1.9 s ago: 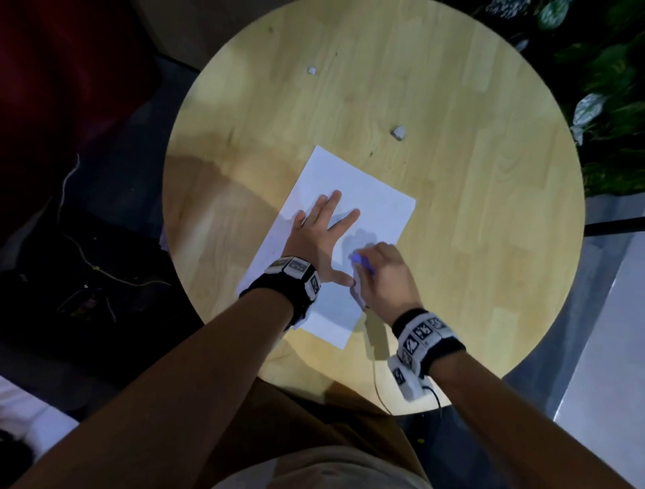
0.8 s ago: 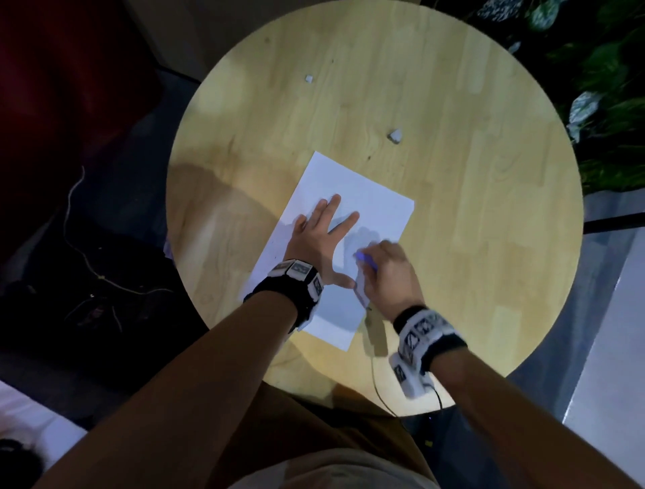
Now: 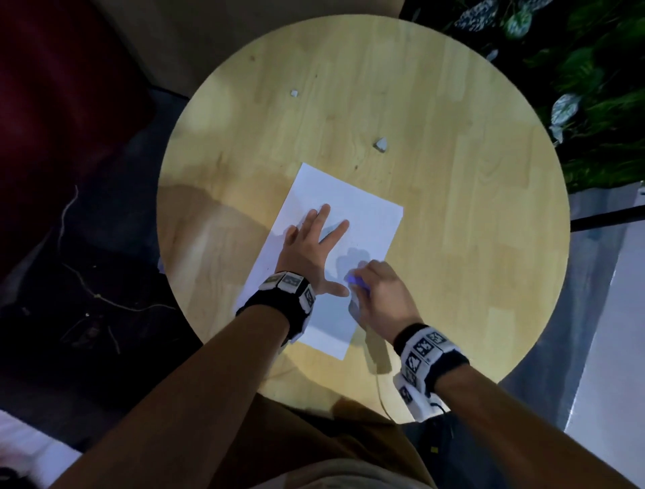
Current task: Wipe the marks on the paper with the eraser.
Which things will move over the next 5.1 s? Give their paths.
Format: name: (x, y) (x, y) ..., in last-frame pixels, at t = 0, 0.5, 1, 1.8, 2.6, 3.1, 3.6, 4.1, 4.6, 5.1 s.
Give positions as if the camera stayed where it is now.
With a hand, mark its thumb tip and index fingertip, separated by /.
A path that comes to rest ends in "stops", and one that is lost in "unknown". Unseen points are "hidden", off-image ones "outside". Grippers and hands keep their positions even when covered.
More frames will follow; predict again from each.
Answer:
white sheet of paper: (319, 258) (307, 250) (298, 236) (295, 236) (302, 243) (305, 243) (315, 224) (309, 223) stops
blue eraser: (356, 281) (343, 216) (322, 224) (317, 241) (325, 238) (330, 212) (349, 207) (340, 243) (326, 230) (317, 193)
left hand: (346, 290)/(344, 219) (323, 266)/(302, 203) (309, 250)/(294, 187) (311, 258)/(294, 188) (322, 267)/(302, 194) (321, 268)/(302, 194) (315, 255)/(288, 194) (324, 256)/(307, 192) (324, 255)/(302, 189) (324, 252)/(300, 186)
right hand: (358, 288)/(352, 282) (344, 221)/(340, 218) (325, 226)/(319, 226) (323, 245)/(316, 244) (330, 243)/(323, 241) (334, 220)/(328, 217) (353, 210)/(345, 213) (344, 247)/(338, 247) (330, 231)/(322, 233) (325, 201)/(317, 200)

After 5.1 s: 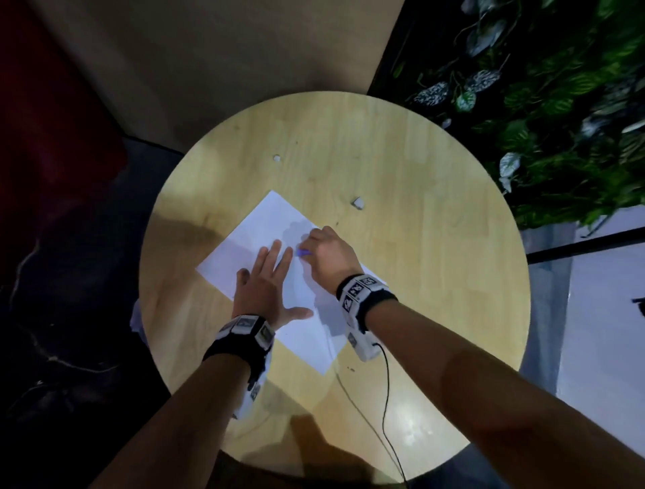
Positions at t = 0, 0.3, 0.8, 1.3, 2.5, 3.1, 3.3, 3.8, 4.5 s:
white sheet of paper: (294, 280) (293, 279) (294, 278) (294, 281) (296, 279) (296, 280) (296, 279) (301, 299) (293, 299)
blue eraser: (303, 252) (300, 276) (297, 259) (307, 259) (312, 259) (319, 283) (312, 267) (328, 301) (349, 314)
left hand: (312, 309)/(286, 245) (313, 307)/(287, 244) (312, 309)/(287, 244) (312, 309)/(287, 245) (312, 310)/(288, 244) (312, 310)/(287, 244) (310, 315)/(288, 246) (311, 337)/(300, 267) (319, 326)/(302, 269)
right hand: (311, 259)/(303, 258) (311, 284)/(300, 281) (303, 265)/(299, 264) (310, 265)/(303, 262) (317, 267)/(309, 263) (324, 287)/(315, 286) (317, 275)/(308, 272) (331, 307)/(324, 303) (347, 318)/(340, 314)

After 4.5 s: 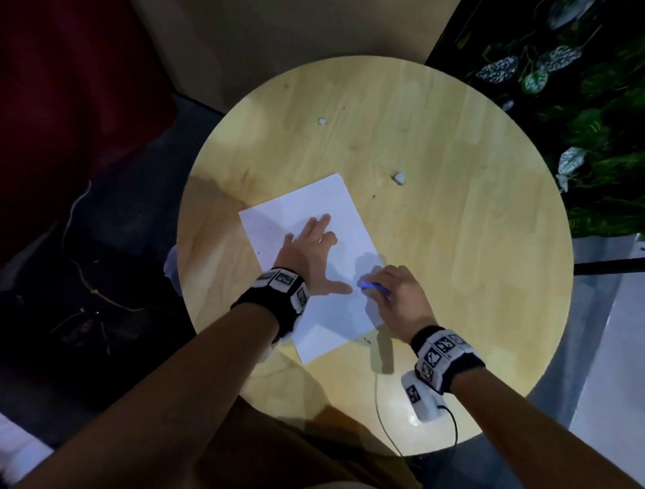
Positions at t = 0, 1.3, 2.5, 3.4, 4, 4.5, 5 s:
white sheet of paper: (319, 264) (318, 250) (316, 247) stops
blue eraser: (373, 286) (357, 224) (364, 268) (359, 253) (361, 271) (359, 246) (368, 248)
left hand: (341, 294)/(332, 236) (347, 284)/(347, 212) stops
right hand: (371, 290)/(364, 285) (360, 231)/(353, 226) (364, 273)/(358, 267) (362, 258)/(355, 254) (365, 277)/(356, 271) (362, 251)/(355, 248) (371, 252)/(364, 247)

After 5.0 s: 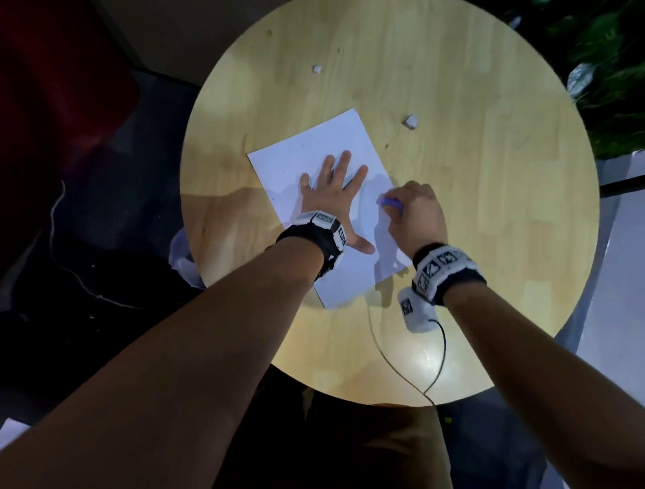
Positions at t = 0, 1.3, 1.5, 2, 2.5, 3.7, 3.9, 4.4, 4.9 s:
white sheet of paper: (334, 209) (333, 192) stops
blue eraser: (391, 203) (367, 220) (380, 185) (376, 214) (380, 202) (383, 207) (386, 186) (379, 223) (372, 213)
left hand: (372, 251)/(360, 166) (356, 231)/(344, 168) stops
right hand: (396, 206)/(387, 203) (371, 224)/(362, 220) (381, 192)/(373, 189) (377, 222)/(370, 218) (382, 207)/(374, 201) (386, 215)/(378, 210) (390, 194)/(382, 191) (380, 228)/(371, 225) (374, 216)/(366, 216)

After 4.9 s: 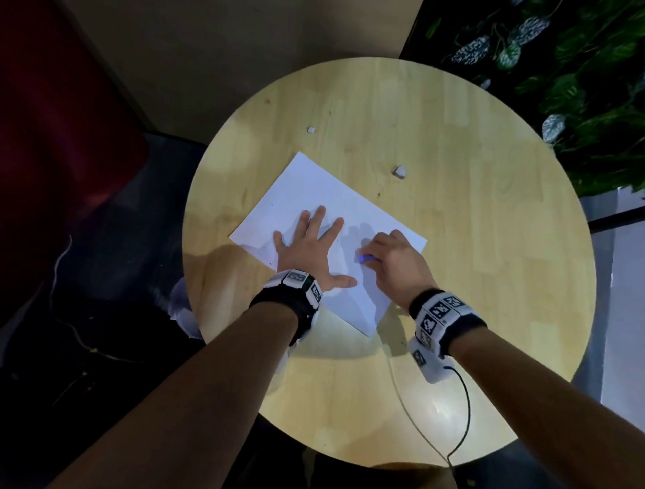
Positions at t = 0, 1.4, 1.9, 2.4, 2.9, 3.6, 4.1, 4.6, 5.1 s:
white sheet of paper: (331, 243) (329, 242) (323, 248) (318, 258) (316, 258) (317, 260) (306, 266) stops
blue eraser: (368, 258) (377, 264) (374, 279) (362, 238) (357, 234) (376, 288) (359, 243) (352, 255) (352, 279)
left hand: (355, 280)/(339, 217) (354, 280)/(343, 219) (356, 290)/(335, 224) (363, 286)/(347, 221) (362, 285)/(346, 220) (361, 283)/(341, 219) (355, 297)/(339, 227) stops
right hand: (371, 262)/(362, 261) (380, 269)/(372, 265) (375, 284)/(369, 280) (365, 242)/(358, 240) (365, 240)/(358, 240) (382, 294)/(374, 288) (362, 250)/(355, 247) (355, 269)/(350, 261) (358, 293)/(350, 285)

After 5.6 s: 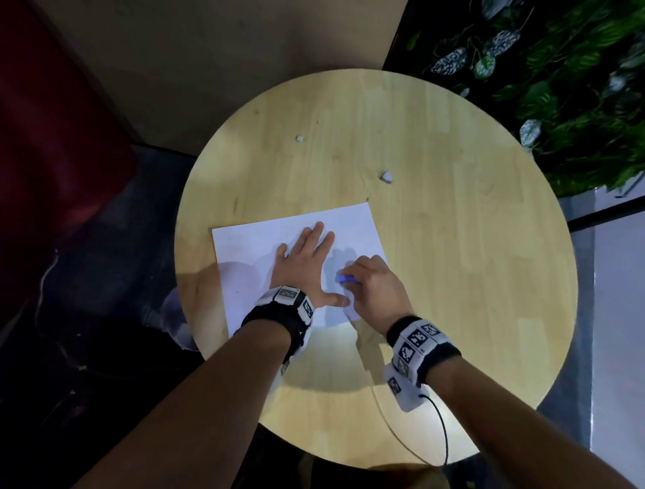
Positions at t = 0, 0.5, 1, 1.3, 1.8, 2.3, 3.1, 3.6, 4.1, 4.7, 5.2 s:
white sheet of paper: (301, 272) (304, 271) (305, 270) (303, 272) (320, 281) (322, 280) (323, 278) (323, 279) (328, 289) (319, 290) (319, 289)
blue eraser: (347, 278) (352, 260) (355, 247) (359, 279) (369, 246) (361, 256) (367, 276) (366, 272) (381, 311) (336, 299) (340, 299)
left hand: (351, 299)/(330, 231) (349, 300)/(330, 232) (347, 301)/(330, 232) (346, 297)/(327, 230) (341, 292)/(316, 254) (351, 305)/(345, 237) (349, 315)/(344, 237) (349, 315)/(344, 237) (341, 313)/(327, 242) (322, 322)/(310, 242) (321, 322)/(318, 242)
right hand: (352, 285)/(343, 281) (356, 266)/(348, 262) (359, 255)/(350, 253) (363, 285)/(355, 281) (371, 250)/(362, 247) (362, 261)/(355, 258) (372, 282)/(365, 278) (371, 277)/(363, 274) (385, 318)/(376, 313) (338, 303)/(332, 300) (344, 305)/(338, 304)

